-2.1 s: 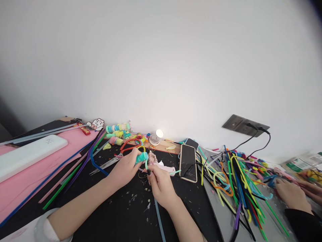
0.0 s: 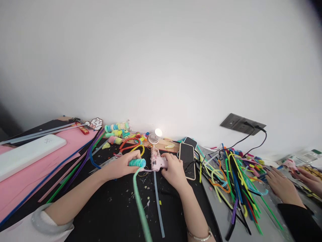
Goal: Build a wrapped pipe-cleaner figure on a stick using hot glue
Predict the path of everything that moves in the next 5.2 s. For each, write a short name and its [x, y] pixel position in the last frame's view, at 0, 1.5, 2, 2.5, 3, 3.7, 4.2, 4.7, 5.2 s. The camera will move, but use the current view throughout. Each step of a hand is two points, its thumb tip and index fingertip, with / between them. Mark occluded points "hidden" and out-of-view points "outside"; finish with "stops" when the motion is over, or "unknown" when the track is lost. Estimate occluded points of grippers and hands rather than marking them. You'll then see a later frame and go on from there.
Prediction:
teal wrapped pipe-cleaner figure: [137, 163] [135, 160] [135, 162] [136, 162] [136, 162] [136, 162] [137, 162] [139, 166] [141, 170]
mint green pipe cleaner: [139, 205] [153, 203] [154, 205] [154, 206] [154, 206] [155, 207] [159, 206] [182, 184] [187, 174]
left hand: [142, 167]/[136, 164] [140, 164]/[134, 162] [140, 165]/[135, 162] [141, 166]/[136, 163] [141, 165]/[136, 163] [140, 166]/[135, 163] [142, 165]/[136, 162] [144, 169]/[138, 167] [146, 175]/[141, 171]
right hand: [167, 169]/[161, 158] [158, 169]/[155, 162] [158, 168]/[157, 163] [159, 167]/[157, 162] [159, 167]/[158, 162] [162, 165]/[160, 158] [152, 172]/[152, 159] [151, 166]/[150, 166] [155, 162]/[156, 167]

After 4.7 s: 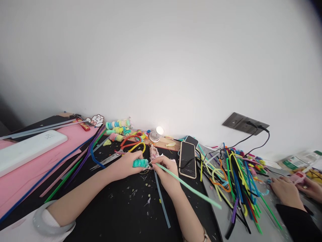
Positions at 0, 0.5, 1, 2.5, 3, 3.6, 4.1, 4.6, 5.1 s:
teal wrapped pipe-cleaner figure: [140, 163] [142, 168] [143, 170] [142, 169] [142, 168] [142, 167] [145, 165] [139, 159] [137, 157]
mint green pipe cleaner: [184, 183] [189, 173] [186, 171] [183, 171] [186, 169] [184, 161] [184, 159] [180, 168] [177, 172]
left hand: [145, 167]/[139, 164] [147, 173]/[142, 169] [146, 176]/[143, 171] [146, 173]/[143, 170] [145, 173]/[143, 169] [145, 172]/[144, 168] [149, 163]/[148, 160] [142, 152]/[145, 152] [140, 150]/[139, 156]
right hand: [152, 164]/[151, 164] [156, 160]/[157, 165] [154, 159]/[156, 165] [154, 159]/[156, 166] [154, 159]/[156, 166] [154, 159]/[157, 167] [154, 159]/[157, 166] [155, 159]/[154, 168] [153, 161]/[152, 170]

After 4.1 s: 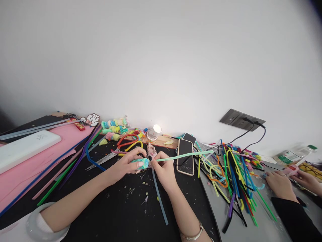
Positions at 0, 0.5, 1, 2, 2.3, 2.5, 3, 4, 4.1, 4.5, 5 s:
teal wrapped pipe-cleaner figure: [141, 163] [135, 157] [134, 156] [134, 155] [135, 155] [135, 155] [135, 156] [142, 165] stops
mint green pipe cleaner: [181, 157] [177, 165] [174, 170] [173, 173] [173, 173] [173, 173] [175, 171] [170, 150] [172, 149] [178, 154] [178, 154]
left hand: [145, 162]/[144, 158] [138, 150]/[141, 151] [137, 148]/[136, 154] [138, 147]/[135, 156] [139, 147]/[135, 157] [139, 148]/[135, 157] [138, 148]/[138, 155] [145, 171]/[151, 160] [145, 170]/[150, 159] [143, 168]/[147, 158] [143, 170]/[148, 157]
right hand: [150, 157]/[154, 164] [151, 157]/[150, 167] [150, 159]/[148, 168] [149, 160]/[148, 168] [150, 160]/[148, 168] [150, 160]/[148, 168] [151, 158]/[150, 168] [153, 154]/[153, 157] stops

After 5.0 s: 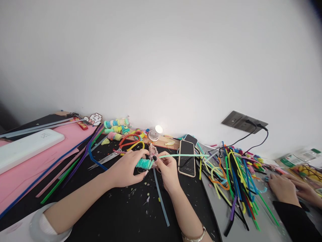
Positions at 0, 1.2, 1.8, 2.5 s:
teal wrapped pipe-cleaner figure: [144, 164] [143, 166] [140, 159] [137, 156]
mint green pipe cleaner: [180, 155] [181, 155] [177, 169] [168, 181]
left hand: [145, 171]/[150, 157] [145, 171]/[150, 162] [142, 161]/[145, 154] [139, 161]/[144, 150]
right hand: [154, 157]/[156, 159] [152, 157]/[155, 162] [146, 166]/[150, 170] [165, 165]/[161, 153]

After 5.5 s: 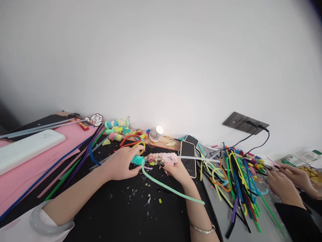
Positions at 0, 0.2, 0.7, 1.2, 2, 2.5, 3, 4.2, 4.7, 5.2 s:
teal wrapped pipe-cleaner figure: [138, 160] [138, 160] [138, 159] [137, 157] [140, 166] [142, 171] [142, 169] [143, 165] [138, 157] [136, 152]
mint green pipe cleaner: [170, 189] [170, 189] [169, 191] [172, 187] [185, 167] [185, 165] [182, 166] [180, 159] [175, 163] [167, 149]
pink hot glue gun: [165, 159] [165, 158] [165, 157] [156, 158] stops
left hand: [140, 165]/[144, 151] [139, 165]/[144, 151] [139, 164]/[145, 151] [139, 160]/[142, 149] [141, 171]/[147, 158] [143, 176]/[150, 161] [143, 175]/[149, 161] [145, 169]/[149, 162] [142, 150]/[144, 152] [138, 146]/[136, 153]
right hand: [160, 163]/[164, 167] [161, 164]/[165, 166] [161, 161]/[159, 158] [164, 165]/[159, 152] [155, 161]/[157, 171] [155, 159]/[155, 167] [155, 160]/[154, 168] [152, 160]/[152, 169] [160, 157]/[158, 165] [160, 161]/[155, 158]

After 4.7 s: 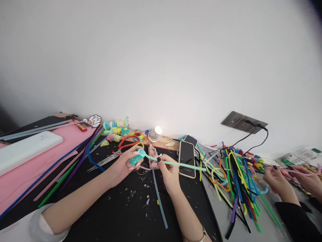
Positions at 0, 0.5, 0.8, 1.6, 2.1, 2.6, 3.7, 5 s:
teal wrapped pipe-cleaner figure: [136, 158] [134, 153] [130, 149] stops
mint green pipe cleaner: [174, 163] [165, 149] [157, 133] [155, 136] [155, 137] [155, 137] [152, 136] [153, 134]
pink hot glue gun: [153, 158] [153, 158] [155, 159] [157, 158] [158, 156] [159, 156] [164, 157] [159, 158]
left hand: [140, 150]/[142, 152] [136, 146]/[134, 154] [131, 144]/[128, 150] [133, 145]/[130, 152] [133, 147]/[130, 153] [134, 147]/[131, 153] [135, 146]/[134, 151] [133, 146]/[131, 152]
right hand: [158, 157]/[156, 166] [159, 161]/[154, 159] [163, 168]/[158, 155] [153, 163]/[150, 159] [154, 161]/[151, 154] [153, 162]/[151, 154] [157, 160]/[155, 158] [154, 163]/[150, 158]

